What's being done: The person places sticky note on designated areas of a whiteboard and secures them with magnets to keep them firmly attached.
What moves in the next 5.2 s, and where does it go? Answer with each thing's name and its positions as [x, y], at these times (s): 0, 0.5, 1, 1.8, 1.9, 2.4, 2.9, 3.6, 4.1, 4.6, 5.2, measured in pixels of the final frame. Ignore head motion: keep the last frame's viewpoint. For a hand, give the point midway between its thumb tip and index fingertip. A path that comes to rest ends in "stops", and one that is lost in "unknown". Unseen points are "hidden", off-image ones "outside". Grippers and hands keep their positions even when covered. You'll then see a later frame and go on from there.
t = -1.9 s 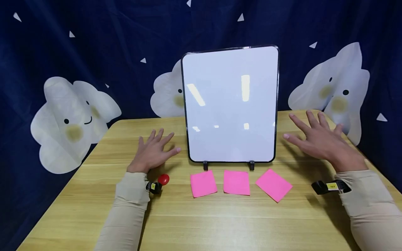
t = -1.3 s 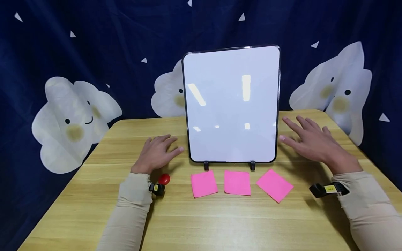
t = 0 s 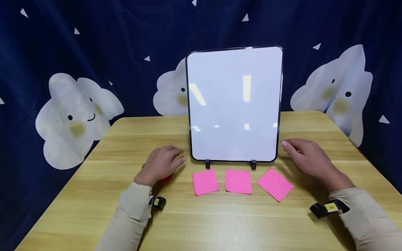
pink sticky note: [275, 185] [275, 185] [275, 185] [275, 185] [275, 185] [275, 182] [274, 179] [273, 179] [272, 177] stops
left hand: [183, 156] [183, 160] [174, 157] [169, 159] [169, 160] [167, 165] [168, 171] [168, 176] [165, 178] stops
right hand: [283, 145] [276, 157] [274, 164] [273, 173] [274, 174] [276, 174] [273, 170] [277, 171] [277, 167] [276, 166] [276, 164]

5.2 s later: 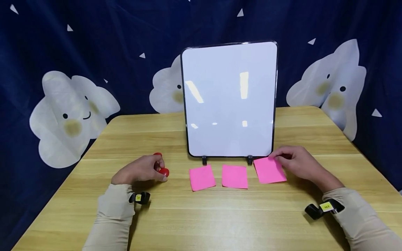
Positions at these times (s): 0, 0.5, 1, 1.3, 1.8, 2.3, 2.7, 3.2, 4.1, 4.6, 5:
pink sticky note: [269, 170] [270, 171] [267, 165] [269, 164] [269, 164] [269, 164] [269, 162] [270, 158] [265, 149] [262, 140] [261, 133]
red round magnet: [164, 172] [163, 171] [165, 167] [165, 164] [165, 159] [167, 155] [167, 154] [168, 154] [174, 152] [175, 153] [177, 153]
left hand: [163, 175] [163, 174] [162, 171] [164, 169] [165, 159] [168, 158] [168, 156] [169, 155] [174, 154] [175, 154] [177, 155]
right hand: [272, 159] [273, 159] [272, 155] [271, 155] [273, 154] [272, 153] [271, 153] [271, 149] [269, 140] [267, 131] [266, 124]

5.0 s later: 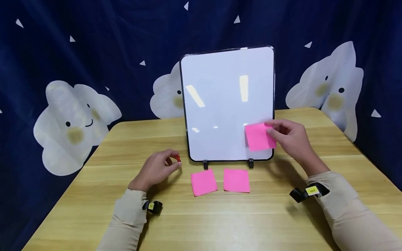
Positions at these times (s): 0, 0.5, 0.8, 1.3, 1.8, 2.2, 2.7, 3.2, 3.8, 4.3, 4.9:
pink sticky note: [261, 137] [257, 127] [257, 125] [258, 121] [259, 118] [259, 117] [259, 114] stops
red round magnet: [178, 158] [181, 152] [183, 153] [190, 149] [198, 147] [203, 141] [210, 131] [217, 123] [226, 121] [234, 116] [243, 112]
left hand: [179, 160] [182, 154] [184, 155] [192, 151] [198, 148] [205, 142] [211, 132] [218, 123] [229, 120] [236, 116] [245, 112]
right hand: [266, 127] [265, 116] [263, 115] [264, 111] [265, 108] [267, 108] [267, 108] [268, 107] [268, 107] [268, 107] [269, 105]

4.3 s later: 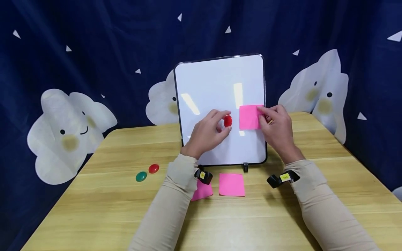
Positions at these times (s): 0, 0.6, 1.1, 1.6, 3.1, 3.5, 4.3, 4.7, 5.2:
red round magnet: [227, 121] [236, 117] [241, 111] [246, 110] [252, 99] stops
left hand: [229, 121] [237, 117] [242, 111] [246, 111] [253, 101] [253, 100] [254, 100] [254, 101] [248, 102]

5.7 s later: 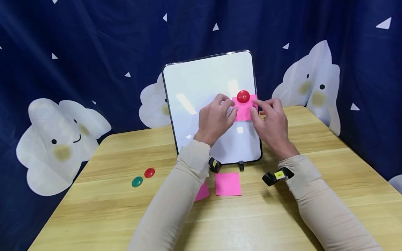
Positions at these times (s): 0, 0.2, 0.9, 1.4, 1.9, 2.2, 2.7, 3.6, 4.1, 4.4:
left hand: [234, 106] [232, 108] [225, 123] [219, 135] [215, 144] [211, 150] [211, 156] [194, 159] [182, 156] [175, 157]
right hand: [253, 103] [251, 106] [241, 120] [235, 127] [226, 136] [222, 146] [222, 156] [220, 167] [218, 172] [220, 173]

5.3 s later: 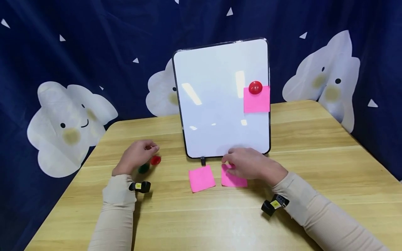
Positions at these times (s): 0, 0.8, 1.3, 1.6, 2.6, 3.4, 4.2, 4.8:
pink sticky note: [234, 176] [234, 176] [234, 175] [234, 176] [230, 178] [229, 179] [231, 179] [226, 172]
green round magnet: [144, 168] [144, 168] [144, 168] [145, 167] [147, 161] [149, 151] [160, 148] [163, 142]
left hand: [156, 149] [151, 160] [147, 165] [145, 166] [148, 166] [151, 152] [161, 147] [165, 142]
right hand: [224, 170] [226, 172] [228, 172] [228, 173] [223, 175] [226, 175] [232, 168] [228, 162]

